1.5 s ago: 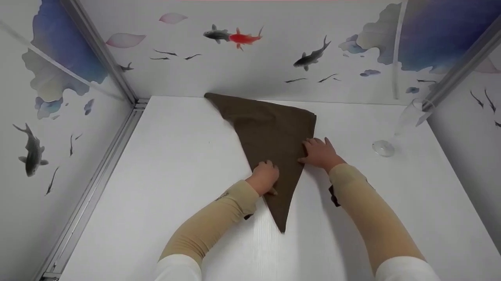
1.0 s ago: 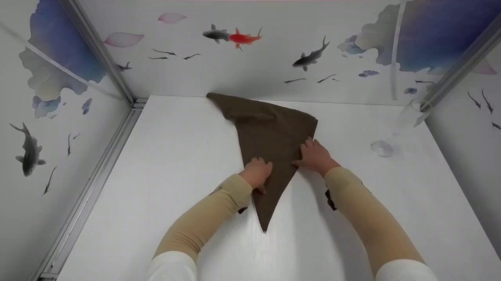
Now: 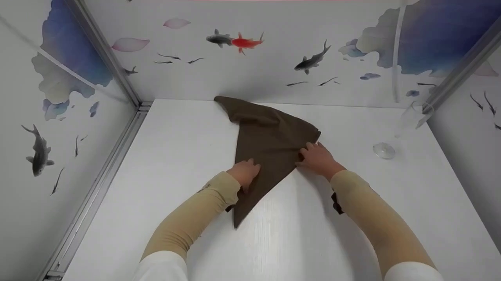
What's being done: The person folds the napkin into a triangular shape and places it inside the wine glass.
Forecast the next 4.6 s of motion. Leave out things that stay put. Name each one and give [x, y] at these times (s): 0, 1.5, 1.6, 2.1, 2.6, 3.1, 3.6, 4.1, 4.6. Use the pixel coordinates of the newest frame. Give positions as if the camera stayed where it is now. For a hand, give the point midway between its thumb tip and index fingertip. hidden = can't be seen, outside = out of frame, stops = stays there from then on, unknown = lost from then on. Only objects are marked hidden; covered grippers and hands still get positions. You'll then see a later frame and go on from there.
left hand: [257, 180] [244, 172] [244, 171] [245, 169] [250, 169] [255, 164] [255, 161] stops
right hand: [305, 161] [309, 163] [308, 164] [309, 168] [309, 171] [306, 176] [306, 175] [305, 180] [301, 185]

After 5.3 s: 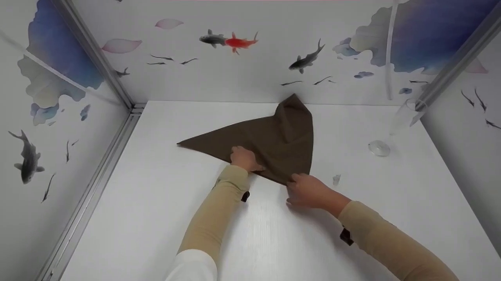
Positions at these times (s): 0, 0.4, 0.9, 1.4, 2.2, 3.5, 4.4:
brown cloth napkin: [272, 143] [276, 144] [276, 146] [276, 149] [276, 155] [271, 161] [263, 165]
right hand: [294, 197] [291, 201] [287, 205] [286, 205] [307, 169] [329, 158] [333, 150]

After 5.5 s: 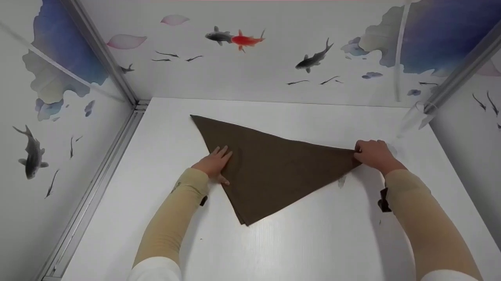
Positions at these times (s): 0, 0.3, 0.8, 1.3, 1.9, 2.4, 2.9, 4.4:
brown cloth napkin: [267, 165] [267, 164] [271, 161] [274, 159] [278, 158] [282, 157] stops
right hand: [359, 154] [361, 150] [363, 138] [355, 145] [330, 161] [307, 183] [295, 207] [293, 208]

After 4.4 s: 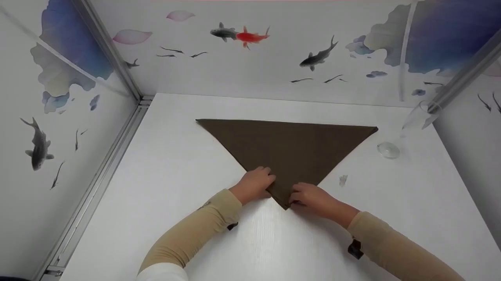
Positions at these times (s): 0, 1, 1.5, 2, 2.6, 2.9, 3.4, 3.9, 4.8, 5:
left hand: [274, 189] [278, 193] [275, 192] [275, 194] [278, 195] [277, 196] [279, 199] [283, 197] stops
right hand: [294, 205] [290, 206] [289, 209] [289, 209] [285, 205] [284, 206] [286, 204] [287, 201] stops

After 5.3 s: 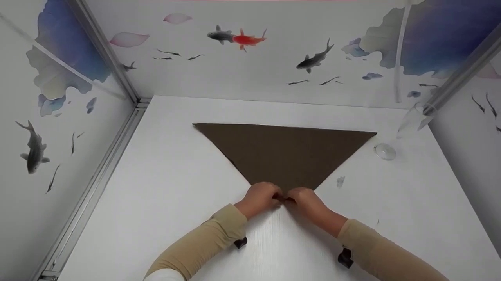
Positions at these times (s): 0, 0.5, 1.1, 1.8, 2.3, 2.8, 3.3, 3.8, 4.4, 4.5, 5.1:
left hand: [285, 200] [285, 197] [283, 196] [281, 198] [280, 196] [279, 195] [278, 190] [278, 187] [276, 189] [275, 190] [273, 196]
right hand: [288, 200] [289, 198] [290, 200] [289, 199] [291, 197] [291, 195] [294, 191] [295, 189] [296, 192] stops

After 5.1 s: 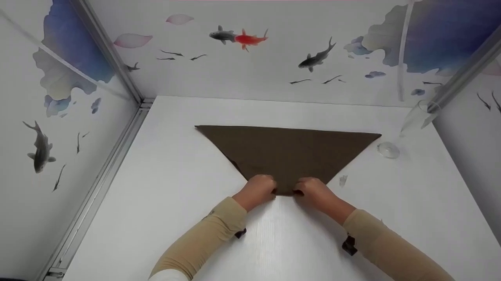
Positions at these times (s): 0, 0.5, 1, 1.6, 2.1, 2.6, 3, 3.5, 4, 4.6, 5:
left hand: [275, 195] [275, 194] [275, 188] [276, 182] [273, 182] [272, 192] [272, 191] [270, 187] [272, 183] [272, 184] [271, 187]

